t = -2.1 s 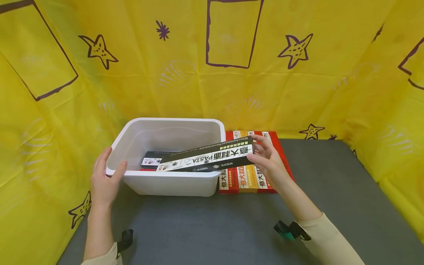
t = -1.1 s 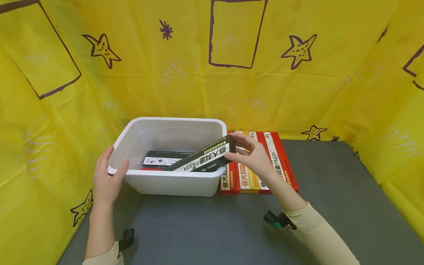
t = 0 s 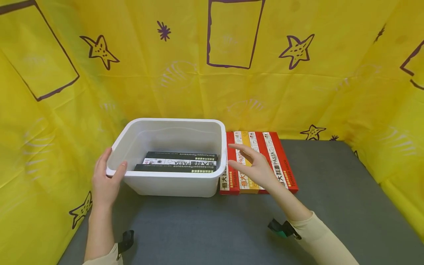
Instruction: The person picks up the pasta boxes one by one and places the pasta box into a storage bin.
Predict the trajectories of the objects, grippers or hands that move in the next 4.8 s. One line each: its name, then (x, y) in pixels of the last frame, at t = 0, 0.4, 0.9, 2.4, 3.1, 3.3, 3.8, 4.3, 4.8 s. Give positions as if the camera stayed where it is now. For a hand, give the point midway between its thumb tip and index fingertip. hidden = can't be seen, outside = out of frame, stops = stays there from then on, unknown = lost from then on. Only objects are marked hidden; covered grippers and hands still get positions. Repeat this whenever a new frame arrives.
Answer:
right hand: (227, 154) (247, 158) (270, 164) (285, 180) (283, 179) (283, 179) (284, 180) (287, 180) (284, 181)

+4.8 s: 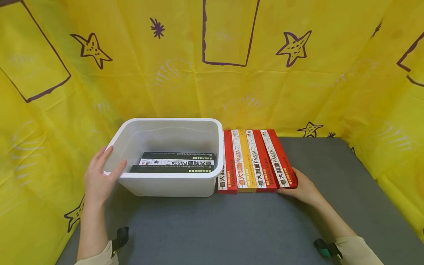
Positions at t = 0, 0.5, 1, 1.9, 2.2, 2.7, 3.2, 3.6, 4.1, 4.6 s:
red pasta box: (278, 158) (277, 157) (284, 154) (291, 152) (295, 153) (297, 149) (286, 144) (269, 136) (243, 140) (227, 144)
right hand: (282, 179) (283, 179) (295, 171) (309, 161) (314, 161) (322, 159) (319, 152) (310, 146) (283, 145) (261, 143)

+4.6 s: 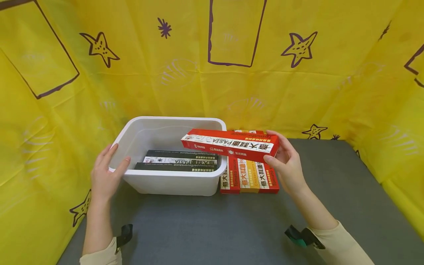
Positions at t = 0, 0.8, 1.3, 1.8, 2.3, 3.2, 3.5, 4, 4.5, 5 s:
red pasta box: (231, 144) (211, 150) (205, 148) (195, 148) (180, 153) stops
red pasta box: (265, 172) (265, 172) (265, 172) (265, 172) (265, 172) (265, 172) (265, 172) (265, 160) stops
right hand: (265, 143) (233, 145) (226, 140) (221, 137) (221, 140) (256, 156) (264, 162) (267, 174) (265, 177) (262, 178)

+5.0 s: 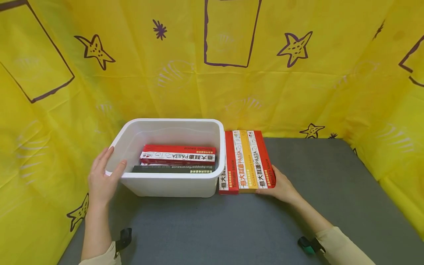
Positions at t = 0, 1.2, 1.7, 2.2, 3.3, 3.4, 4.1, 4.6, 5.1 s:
red pasta box: (260, 158) (262, 158) (265, 155) (271, 154) (280, 148) (279, 147) (267, 142) (250, 145) (225, 155)
right hand: (260, 178) (266, 175) (271, 169) (279, 164) (303, 155) (304, 154) (304, 151) (291, 151) (264, 149)

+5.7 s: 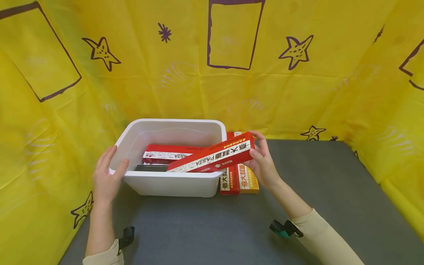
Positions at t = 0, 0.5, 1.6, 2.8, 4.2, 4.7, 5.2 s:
red pasta box: (212, 157) (202, 158) (174, 166) stops
yellow pasta box: (247, 174) (247, 174) (247, 174) (247, 174) (245, 158) (245, 158) (248, 158)
right hand: (247, 141) (234, 145) (235, 157) (251, 168) (242, 178) (243, 178) (249, 179)

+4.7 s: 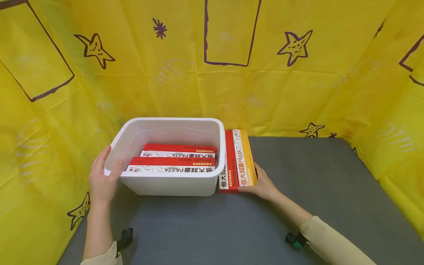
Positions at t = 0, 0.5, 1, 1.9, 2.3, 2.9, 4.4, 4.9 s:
yellow pasta box: (244, 158) (247, 157) (247, 158) (255, 153) (256, 151) (264, 147) (219, 143) (209, 146)
right hand: (241, 176) (248, 178) (247, 179) (262, 166) (266, 162) (281, 153) (250, 141) (234, 141)

